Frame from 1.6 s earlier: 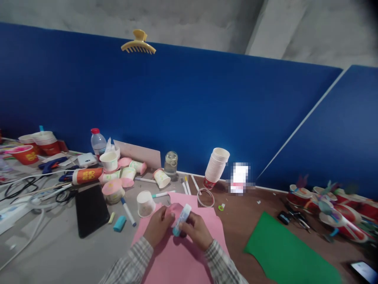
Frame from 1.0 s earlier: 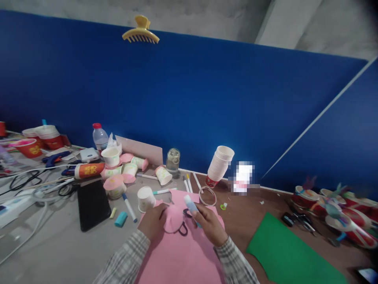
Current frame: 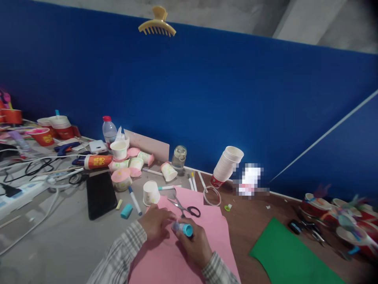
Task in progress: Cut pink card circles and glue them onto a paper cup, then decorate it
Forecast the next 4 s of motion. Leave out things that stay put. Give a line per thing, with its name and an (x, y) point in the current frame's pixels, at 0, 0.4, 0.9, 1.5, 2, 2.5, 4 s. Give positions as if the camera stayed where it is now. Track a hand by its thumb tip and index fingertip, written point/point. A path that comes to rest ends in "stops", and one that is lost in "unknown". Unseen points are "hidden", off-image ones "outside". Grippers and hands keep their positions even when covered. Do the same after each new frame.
blue and white glue stick: (183, 229) (183, 229) (183, 234) (195, 220) (183, 233) (185, 225) (184, 227)
left hand: (170, 237)/(178, 220) (169, 240)/(178, 224) (175, 221)/(176, 228) (168, 222)/(177, 223) stops
right hand: (178, 231)/(177, 223) (178, 232)/(177, 224) (178, 239)/(176, 231) (194, 220)/(192, 215) (177, 238)/(176, 232) (183, 226)/(182, 220) (179, 229)/(178, 225)

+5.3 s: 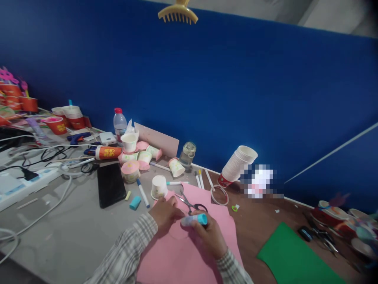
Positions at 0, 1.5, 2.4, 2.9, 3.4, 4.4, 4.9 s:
blue and white glue stick: (195, 220) (192, 220) (226, 196) (206, 173) (198, 165) stops
left hand: (179, 218)/(186, 219) (179, 218)/(185, 219) (176, 215)/(183, 209) (176, 216)/(177, 208) (177, 213)/(177, 211) (177, 217)/(175, 209) (180, 207)/(178, 210)
right hand: (193, 220)/(192, 215) (189, 221)/(188, 218) (225, 202)/(223, 192) (201, 171)/(204, 169) (197, 163)/(199, 160) (204, 216)/(205, 206) (198, 221)/(201, 208)

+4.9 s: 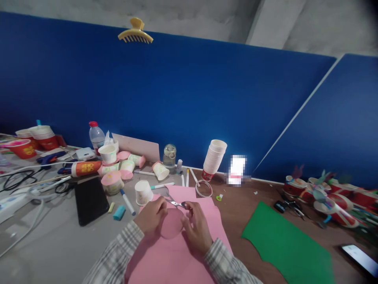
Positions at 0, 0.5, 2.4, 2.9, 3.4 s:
pink card circle: (171, 224) (178, 207) (179, 203) stops
left hand: (166, 209)/(164, 212) (170, 207)/(169, 202) unknown
right hand: (183, 217)/(184, 204) (189, 207)/(187, 209) (188, 209)/(187, 210) (190, 207)/(191, 209) (189, 208)/(191, 211)

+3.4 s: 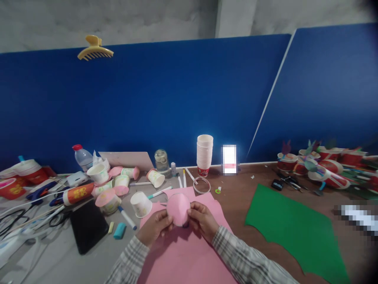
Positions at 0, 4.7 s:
right hand: (187, 210)/(190, 212) (179, 222)/(180, 211)

